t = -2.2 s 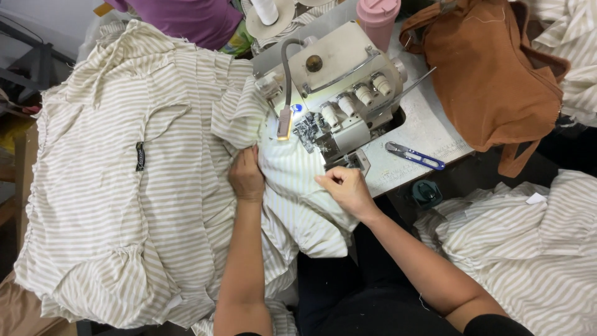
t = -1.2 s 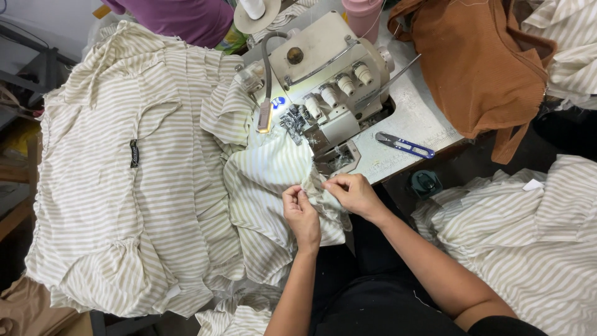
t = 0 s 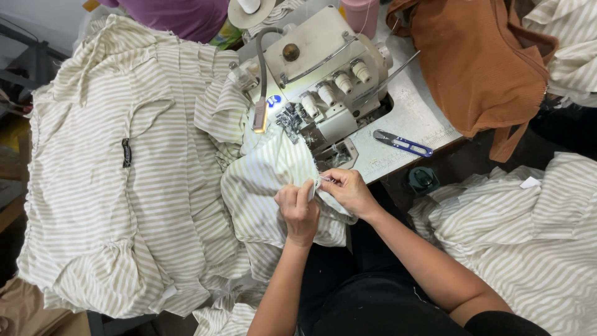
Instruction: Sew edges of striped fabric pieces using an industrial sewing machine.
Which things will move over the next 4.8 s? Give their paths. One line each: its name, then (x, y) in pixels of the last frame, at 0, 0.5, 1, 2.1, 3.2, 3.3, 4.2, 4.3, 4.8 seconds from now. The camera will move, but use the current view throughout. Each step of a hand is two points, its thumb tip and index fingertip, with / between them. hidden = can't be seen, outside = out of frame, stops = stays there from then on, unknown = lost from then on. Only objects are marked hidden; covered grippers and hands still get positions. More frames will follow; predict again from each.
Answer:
left hand: (303, 189)/(312, 183) (309, 181)/(309, 178) (312, 181)/(310, 179) (312, 186)/(312, 175) (312, 184)/(313, 180) (317, 190)/(315, 185) (319, 220)/(318, 217) stops
right hand: (316, 181)/(314, 179) (315, 181)/(313, 179) (314, 179)/(313, 175) (317, 179)/(315, 177) (316, 178)/(313, 173) (317, 180)/(315, 175) (321, 205)/(319, 200) (322, 206)/(319, 201) (326, 203)/(323, 198)

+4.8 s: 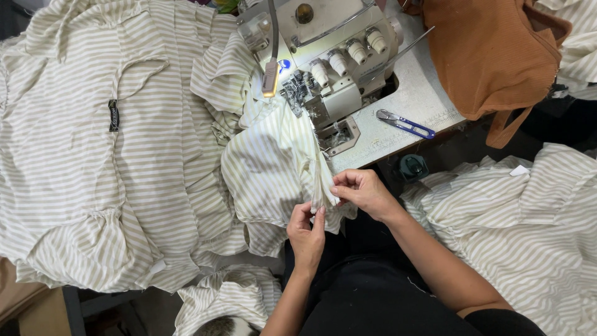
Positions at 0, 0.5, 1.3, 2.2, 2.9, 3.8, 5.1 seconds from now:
beige and white striped garment: (267, 151) (265, 153) (264, 148) (252, 140) (246, 149) (282, 143) (283, 128)
blue thread snips: (406, 124) (406, 124) (406, 124) (406, 124) (406, 124) (406, 124) (373, 102)
left hand: (322, 206)/(320, 203) (331, 206)/(329, 201) (298, 175)/(298, 170) (298, 133)/(305, 124) (287, 116)/(285, 105) (281, 86)/(283, 71) (255, 85)/(255, 84)
right hand: (332, 191)/(329, 185) (327, 168)/(329, 163) (319, 142)/(322, 139) (310, 145)/(317, 154) (295, 135)/(304, 143) (298, 151)/(300, 143) (368, 113)/(372, 92)

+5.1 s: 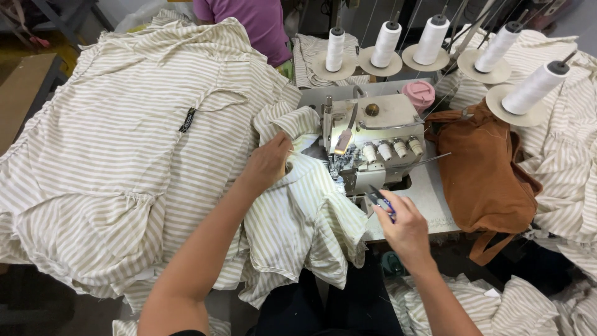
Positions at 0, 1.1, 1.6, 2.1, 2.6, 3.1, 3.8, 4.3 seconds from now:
beige and white striped garment: (297, 196) (294, 192) (285, 204) (281, 182) (283, 183) (285, 179) (298, 201) (283, 208)
blue thread snips: (383, 203) (333, 164) (333, 225) (309, 284) (311, 284) (324, 277) (356, 256) (359, 259)
left hand: (288, 154)/(288, 153) (274, 171)/(281, 163) (272, 183)/(277, 181) (279, 194)/(283, 191) (287, 203)/(287, 195) (286, 191)/(286, 187) (297, 197)/(292, 179) (312, 254)/(306, 252)
right hand: (373, 210)/(380, 194) (329, 174)/(329, 164) (325, 228)/(334, 222) (311, 281)/(316, 285) (313, 286)/(316, 288) (315, 279)/(322, 278) (347, 256)/(349, 262) (350, 260)/(353, 267)

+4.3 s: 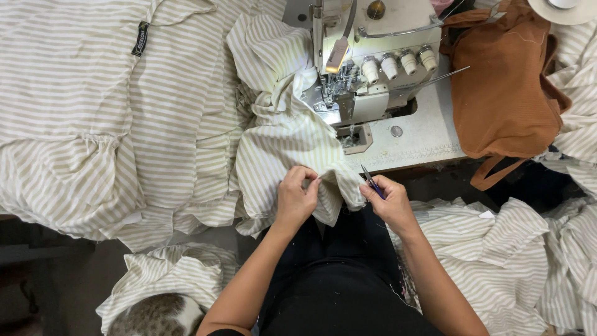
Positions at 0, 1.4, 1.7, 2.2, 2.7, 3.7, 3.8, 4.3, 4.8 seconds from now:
beige and white striped garment: (289, 135) (303, 127) (299, 127) (304, 125) (309, 131) stops
blue thread snips: (374, 184) hidden (380, 169) (384, 175) (384, 183) (383, 200) (383, 200) (402, 201) (377, 191)
left hand: (322, 181)/(316, 180) (351, 179)/(350, 177) (344, 182)/(347, 179) (353, 182)/(352, 181) (361, 180)/(361, 174) (359, 187)/(359, 176) (359, 187)/(359, 176) (362, 188)/(360, 175) (367, 192)/(368, 181)
right hand: (362, 186)/(365, 192) (381, 180)/(371, 174) (363, 167)/(363, 163) (367, 175)/(367, 176) (393, 176)/(385, 172) (373, 197)/(375, 190) (372, 197)/(375, 190) (381, 195)/(385, 190) (370, 191)/(373, 191)

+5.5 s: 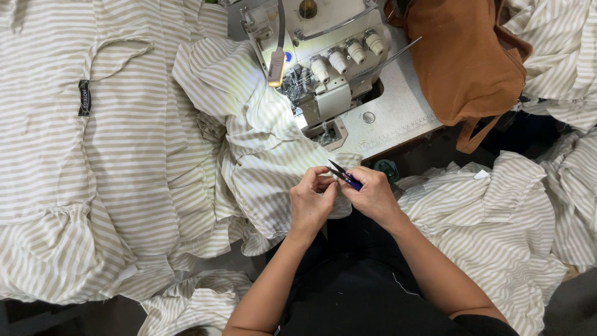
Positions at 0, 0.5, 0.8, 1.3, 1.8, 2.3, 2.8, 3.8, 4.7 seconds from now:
blue thread snips: (349, 178) (355, 174) (355, 174) (354, 174) (388, 148) (409, 155) (357, 175) (313, 186) (316, 190)
left hand: (335, 184)/(330, 170) (334, 184)/(331, 172) (335, 185)/(331, 171) (334, 185)/(330, 172) (331, 187)/(330, 176) (329, 187)/(330, 177) (304, 187)/(307, 176) (300, 190)/(289, 166) (303, 196)/(296, 174)
right hand: (340, 182)/(345, 185) (346, 180)/(350, 188) (346, 181)/(345, 185) (346, 181)/(347, 187) (369, 160)/(368, 159) (389, 150)/(379, 146) (336, 174)/(336, 180) (307, 188)/(298, 179) (308, 194)/(300, 188)

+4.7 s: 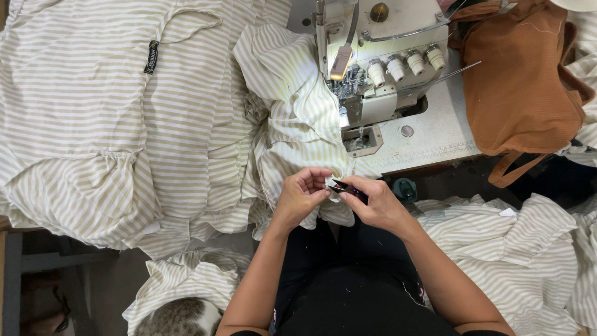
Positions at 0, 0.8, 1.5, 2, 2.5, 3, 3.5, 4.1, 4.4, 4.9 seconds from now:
blue thread snips: (349, 190) (335, 190) (351, 177) (363, 171) (337, 179) (355, 156) (345, 155) (344, 155) (344, 154) (341, 169)
left hand: (332, 195)/(330, 172) (328, 194)/(330, 172) (294, 169)/(299, 167) (296, 116)/(294, 118) (330, 149)/(330, 154) (317, 143)/(319, 140) (310, 142)/(313, 139) (313, 143)/(315, 136) (317, 143)/(318, 139) (325, 148)/(323, 142)
right hand: (340, 193)/(333, 186) (339, 193)/(337, 192) (334, 177)/(338, 177) (349, 168)/(347, 167) (330, 162)/(324, 171) (343, 155)/(341, 147) (333, 153)/(330, 143) (332, 155)/(330, 143) (332, 154)/(331, 145) (336, 147)/(330, 156)

